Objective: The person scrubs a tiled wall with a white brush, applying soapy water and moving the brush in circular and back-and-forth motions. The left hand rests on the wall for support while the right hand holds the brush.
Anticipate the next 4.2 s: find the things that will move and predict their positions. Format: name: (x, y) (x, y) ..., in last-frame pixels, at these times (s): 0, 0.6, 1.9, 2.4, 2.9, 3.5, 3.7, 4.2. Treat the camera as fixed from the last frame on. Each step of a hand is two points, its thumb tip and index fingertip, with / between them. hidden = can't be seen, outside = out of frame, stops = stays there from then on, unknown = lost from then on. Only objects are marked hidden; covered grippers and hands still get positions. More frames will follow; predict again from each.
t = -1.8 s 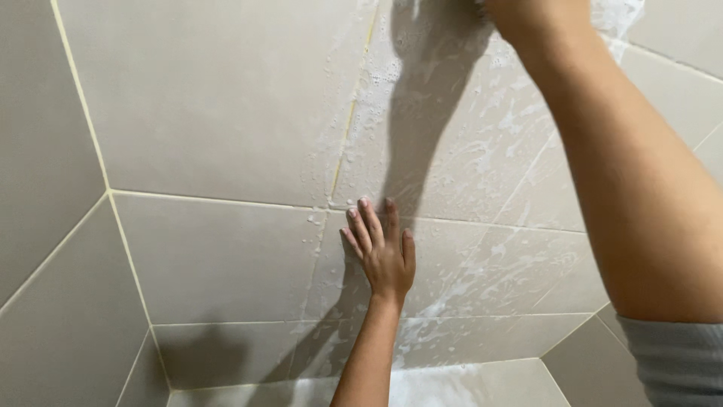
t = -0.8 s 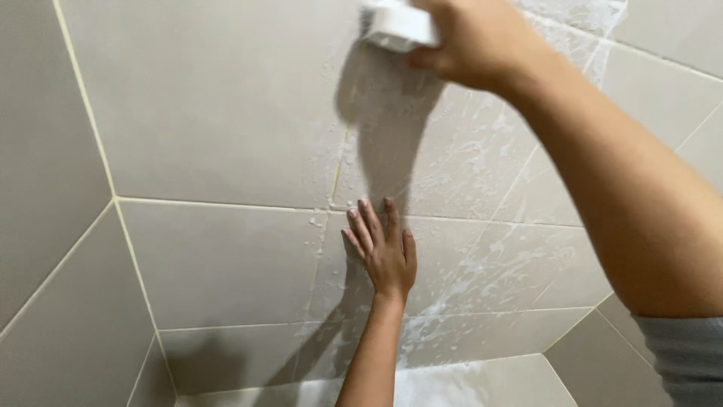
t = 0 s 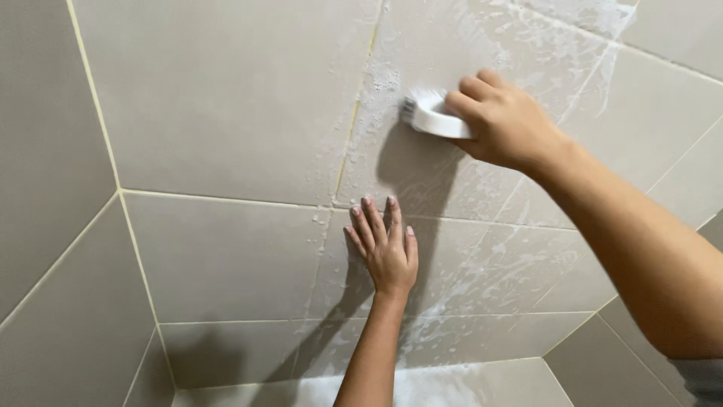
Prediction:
white scrub brush: (436, 115) (550, 97) (479, 224) (492, 225) (502, 228) (474, 231) (472, 220) (468, 242)
left hand: (409, 230)/(391, 200) (408, 231)/(391, 202) (404, 232)/(387, 202) (409, 240)/(384, 208) (472, 258)/(462, 223) (493, 253)/(456, 219) (481, 240)/(462, 211) (452, 258)/(465, 228)
right hand: (443, 130)/(455, 115) (529, 118)/(568, 113) (477, 236)/(490, 229) (483, 232)/(502, 234) (485, 235)/(505, 237) (450, 264)/(470, 234) (460, 267)/(468, 224) (490, 262)/(493, 230)

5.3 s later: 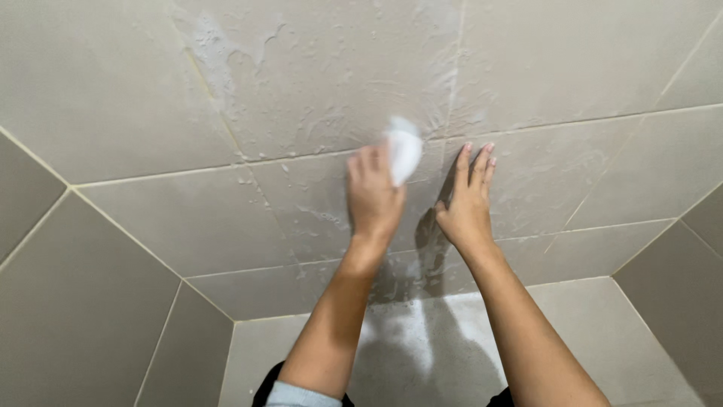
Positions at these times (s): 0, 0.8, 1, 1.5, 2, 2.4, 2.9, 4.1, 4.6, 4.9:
white scrub brush: (401, 149) (370, 159) (312, 126) (308, 151) (273, 152) (271, 148) (190, 95) (321, 67) (322, 46) (399, 110)
left hand: (395, 177)/(387, 142) (367, 183)/(356, 151) (324, 144)/(293, 121) (323, 167)/(289, 146) (292, 161)/(254, 146) (291, 160)/(251, 144) (226, 99)/(159, 97) (325, 101)/(298, 57) (334, 79)/(302, 44) (389, 132)/(384, 96)
right hand: (442, 207)/(467, 145) (441, 208)/(468, 146) (443, 208)/(468, 146) (440, 208)/(469, 146) (440, 208)/(470, 145) (439, 208)/(470, 145) (439, 208)/(470, 145) (415, 192)/(429, 129) (398, 190)/(412, 122) (401, 192)/(414, 128)

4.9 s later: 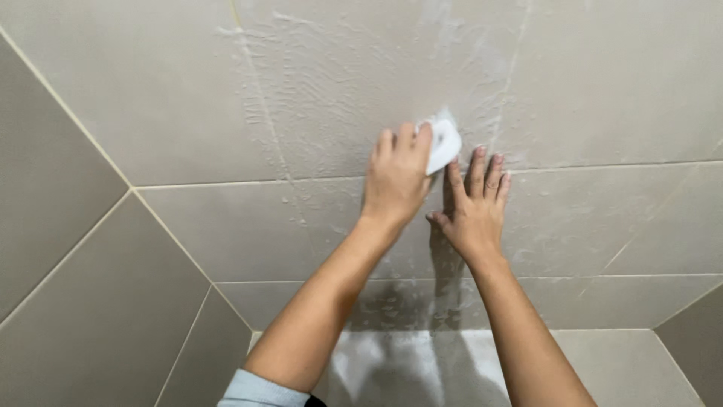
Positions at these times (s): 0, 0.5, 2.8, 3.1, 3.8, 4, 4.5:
white scrub brush: (439, 142) (405, 102) outside (510, 11) (501, 94) (482, 104) (477, 168)
left hand: (428, 162)/(427, 129) (404, 127)/(387, 97) outside unknown
right hand: (433, 218)/(450, 158) (441, 223)/(461, 168) (441, 224)/(462, 168) (440, 225)/(462, 168) (446, 227)/(461, 174) (449, 227)/(462, 169) (445, 227)/(460, 182)

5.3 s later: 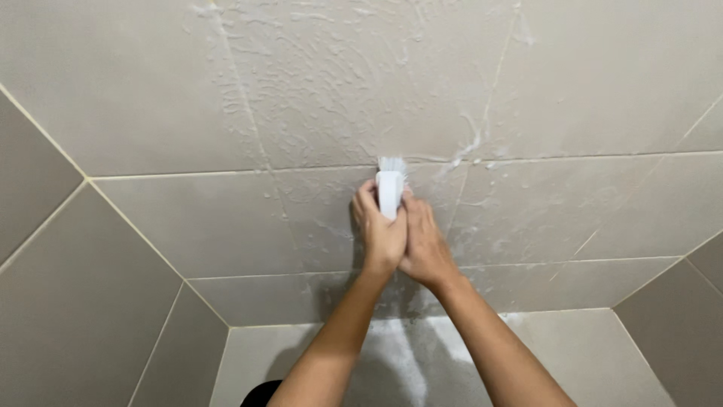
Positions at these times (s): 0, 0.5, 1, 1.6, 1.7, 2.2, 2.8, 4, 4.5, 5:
white scrub brush: (390, 188) (430, 182) (436, 195) (536, 181) (493, 189) (484, 188) (564, 187) (570, 195) (542, 196) (509, 180)
left hand: (401, 207)/(374, 181) (431, 230)/(414, 183) (412, 231)/(408, 193) (425, 230)/(432, 192) (427, 221)/(431, 182) (440, 203)/(425, 161) (434, 206)/(424, 161) stops
right hand: (392, 249)/(401, 195) (425, 202)/(443, 188) (444, 207)/(465, 194) (503, 189)/(539, 186) (475, 199)/(506, 193) (473, 205)/(497, 199) (528, 186)/(573, 183) (538, 192)/(588, 191) (512, 200)/(549, 198) (492, 193)/(526, 185)

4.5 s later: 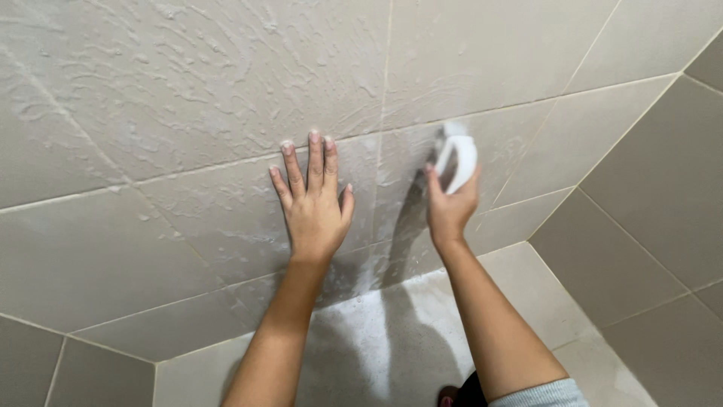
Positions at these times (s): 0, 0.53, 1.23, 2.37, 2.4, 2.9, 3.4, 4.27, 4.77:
white scrub brush: (455, 157) (421, 146) (531, 234) hidden hidden outside (440, 59) outside outside
left hand: (347, 189)/(330, 142) (348, 190)/(331, 142) (341, 194)/(329, 145) (342, 196)/(332, 151) (343, 197)/(333, 151) (346, 194)/(340, 148) (349, 190)/(340, 145) (369, 177)/(347, 126) (371, 166)/(349, 112)
right hand: (428, 166)/(462, 158) (408, 163)/(439, 149) (515, 246)/(532, 238) (531, 383)/(536, 369) (531, 383)/(536, 369) outside (434, 88)/(461, 65) outside outside

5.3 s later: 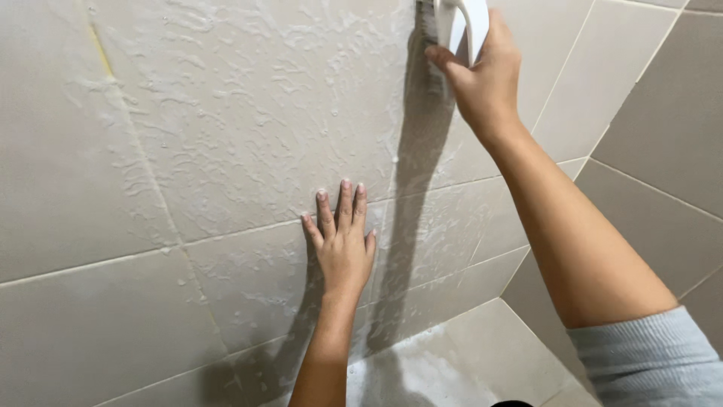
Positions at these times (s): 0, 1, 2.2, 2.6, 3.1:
white scrub brush: (454, 31) (509, 5) (436, 134) (425, 171) (451, 187)
left hand: (374, 233)/(362, 188) (373, 235)/(362, 189) (365, 242)/(363, 194) stops
right hand: (447, 41)/(481, 1) (474, 22)/outside (422, 148)/(452, 134) (410, 183)/(436, 175) (430, 194)/(456, 187)

